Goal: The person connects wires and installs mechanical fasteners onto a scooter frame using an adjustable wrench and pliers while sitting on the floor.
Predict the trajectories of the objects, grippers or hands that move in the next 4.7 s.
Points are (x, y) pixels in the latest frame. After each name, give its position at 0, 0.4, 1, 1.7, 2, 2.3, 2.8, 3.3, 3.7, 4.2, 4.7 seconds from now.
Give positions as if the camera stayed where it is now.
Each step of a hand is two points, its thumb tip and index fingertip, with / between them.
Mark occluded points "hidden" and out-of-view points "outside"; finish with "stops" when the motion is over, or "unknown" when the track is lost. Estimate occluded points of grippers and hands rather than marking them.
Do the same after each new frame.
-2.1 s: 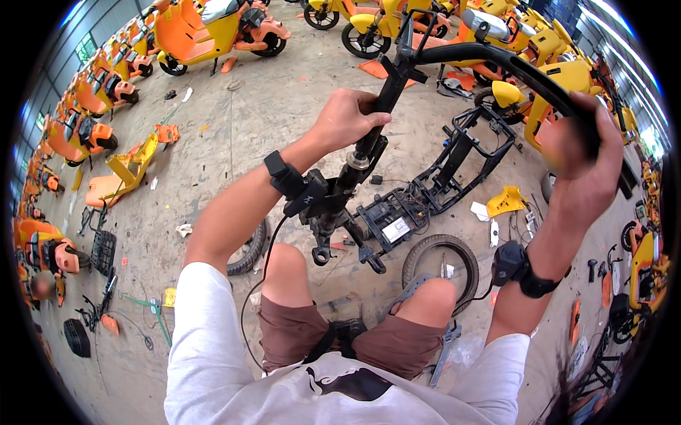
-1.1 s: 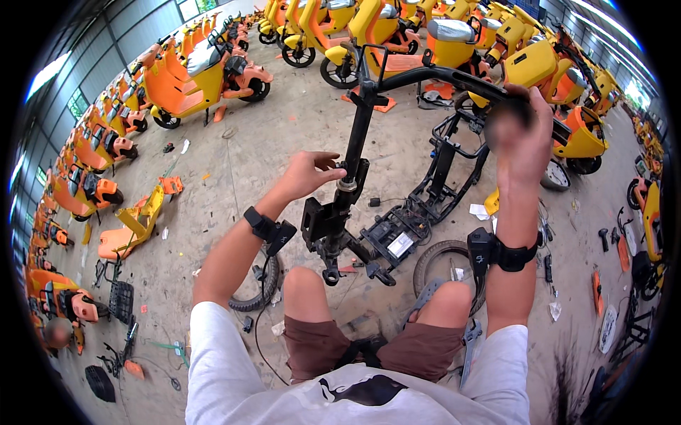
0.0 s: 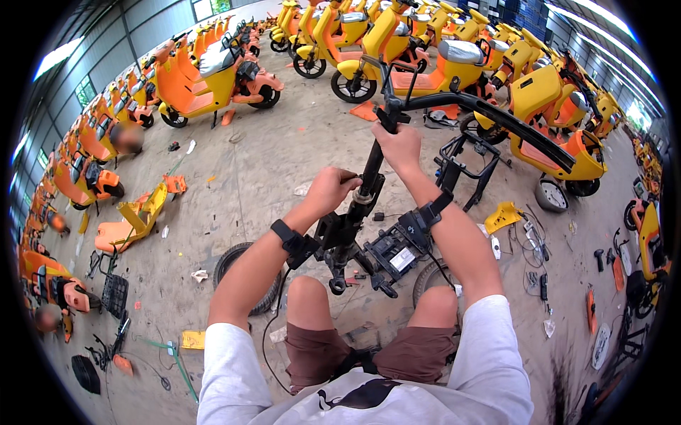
left hand: (359, 182)/(355, 177) (359, 184)/(356, 171) (358, 183)/(356, 176) (357, 185)/(355, 178) (360, 181)/(353, 180) (359, 184)/(354, 179) (358, 184)/(355, 177) (357, 185)/(355, 179) (359, 184)/(355, 178) (342, 183)/(335, 176) (349, 177)/(352, 163)
right hand: (374, 125)/(381, 137) (372, 126)/(379, 137) (372, 127)/(379, 137) (370, 127)/(377, 138) (372, 127)/(379, 138) (370, 127)/(378, 138) (370, 128)/(378, 140) (369, 128)/(377, 141) (366, 132)/(374, 145) (416, 231)/(407, 222) (396, 215)/(390, 214)

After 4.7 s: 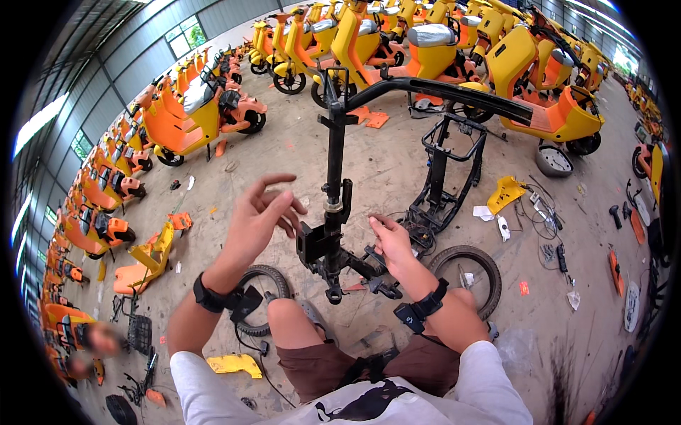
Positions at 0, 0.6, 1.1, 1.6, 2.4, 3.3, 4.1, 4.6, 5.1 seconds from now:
black scooter handlebar with stem: (337, 109) (342, 107) (343, 110) (345, 114) (328, 119) (329, 120) (329, 102) (334, 96) (330, 96)
small metal nut: hidden hidden hidden (375, 223) (368, 202) hidden hidden hidden (356, 197)
left hand: (292, 193)/(297, 179) (514, 157)/(543, 138) (475, 127)/(520, 129) (329, 87)/(384, 62) (378, 129)/(423, 127) (405, 135)/(457, 126) (357, 137)/(408, 126) (340, 133)/(390, 122) (330, 133)/(382, 124)
right hand: (372, 218)/(368, 217) (377, 216)/(370, 212) (382, 214)/(374, 210) (383, 220)/(367, 210) (349, 197)/(351, 185) (343, 192)/(348, 181) (347, 188)/(350, 178) (343, 191)/(348, 186) (342, 195)/(345, 188)

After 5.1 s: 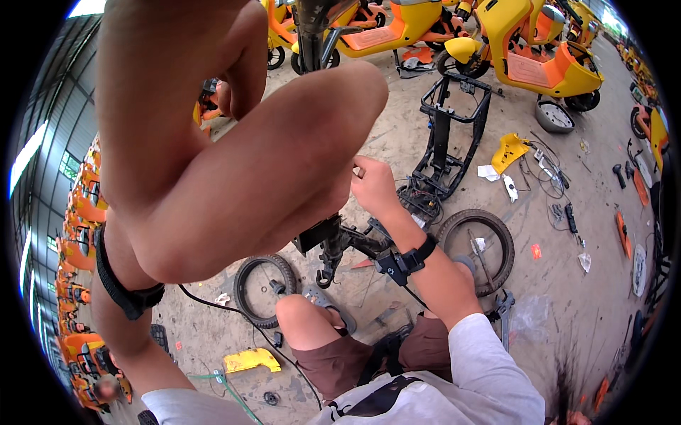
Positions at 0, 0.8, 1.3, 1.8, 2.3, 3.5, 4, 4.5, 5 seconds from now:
black scooter handlebar with stem: (311, 51) (308, 71) (320, 65) (324, 65) hidden hidden hidden (319, 72) (323, 70)
small metal nut: (358, 171) (346, 165) (338, 160) (343, 160) hidden hidden hidden (332, 163) (338, 160)
left hand: (309, 98)/(409, 71) (299, 80)/(412, 51) (259, 76)/(350, 39) (259, 80)/(336, 47) (336, 59)/(436, 62) (413, 97)/(517, 108) (326, 86)/(440, 72) (251, 113)/(324, 79) (281, 103)/(375, 83)

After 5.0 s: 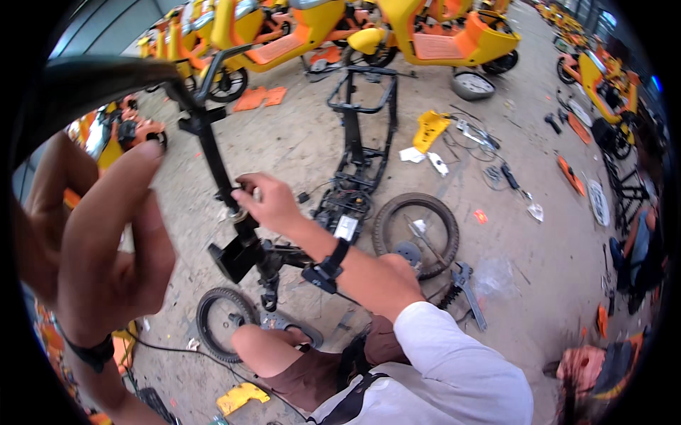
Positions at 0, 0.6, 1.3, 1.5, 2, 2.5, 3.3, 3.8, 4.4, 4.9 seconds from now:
black scooter handlebar with stem: (196, 108) (180, 85) (199, 109) stops
left hand: (124, 178)/(162, 144) (118, 164)/(155, 133) (108, 180)/(134, 158) (106, 182)/(134, 155) (88, 180)/(120, 149) (86, 172)/(93, 139) (257, 362)/(252, 365) (236, 308)/(242, 300) (215, 310)/(224, 304) (206, 321)/(215, 317)
right hand: (238, 194)/(243, 184) (240, 191)/(243, 186) (241, 193)/(244, 187) (236, 191)/(239, 189) (236, 189)/(238, 185) (287, 196)/(285, 207) (460, 348)/(458, 351) (451, 324)/(454, 327) (438, 325)/(441, 327) (450, 328)/(453, 330)

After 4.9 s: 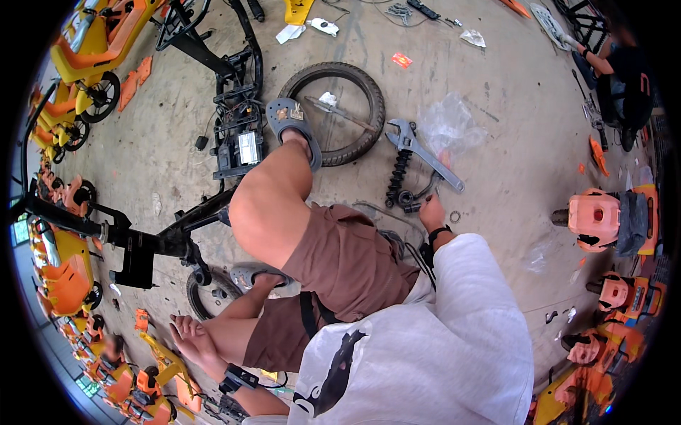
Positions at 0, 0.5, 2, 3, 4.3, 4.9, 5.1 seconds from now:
large adjustable wrench: (426, 155) (426, 155) (412, 144) (488, 185) (163, 227) (184, 246) (185, 251)
left hand: (171, 326)/(172, 318) (169, 332)/(174, 330) (213, 345)/(215, 341) (230, 289)/(233, 288) (276, 242)/(291, 217) (274, 242)/(301, 239) (281, 241)/(301, 246)
right hand: (422, 199)/(427, 199) (421, 204)/(426, 208) (416, 157)/(426, 151) (496, 142)/(480, 162) (152, 193)/(188, 230) (171, 233)/(200, 237) (173, 251)/(202, 244)

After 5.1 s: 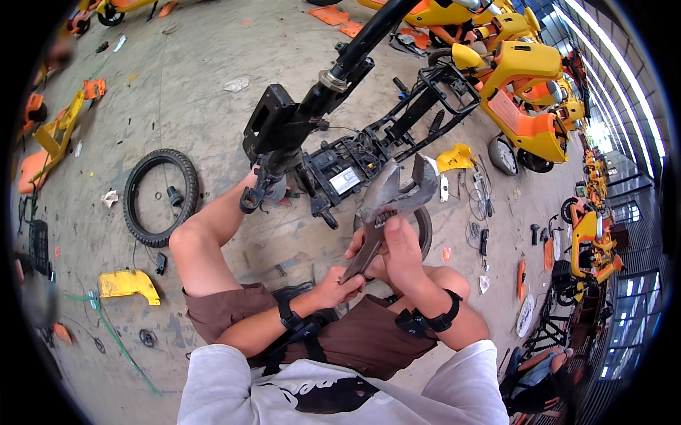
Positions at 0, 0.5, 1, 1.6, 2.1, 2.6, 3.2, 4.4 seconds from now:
large adjustable wrench: (378, 221) (367, 230) (358, 227) (343, 223) (332, 227) (348, 227) stops
left hand: (364, 278)/(361, 292) (360, 282)/(357, 293) (356, 281)/(351, 294) (342, 271)/(336, 280) (348, 281)/(344, 287) (354, 282)/(349, 292) (353, 280)/(347, 288) (368, 290)/(362, 300)
right hand: (394, 218)/(365, 225) (372, 217)/(355, 224) (363, 215)/(350, 215) (347, 218)/(335, 218) (332, 223)/(324, 212) (353, 215)/(341, 219) (347, 213)/(338, 217) (347, 212)/(343, 220)

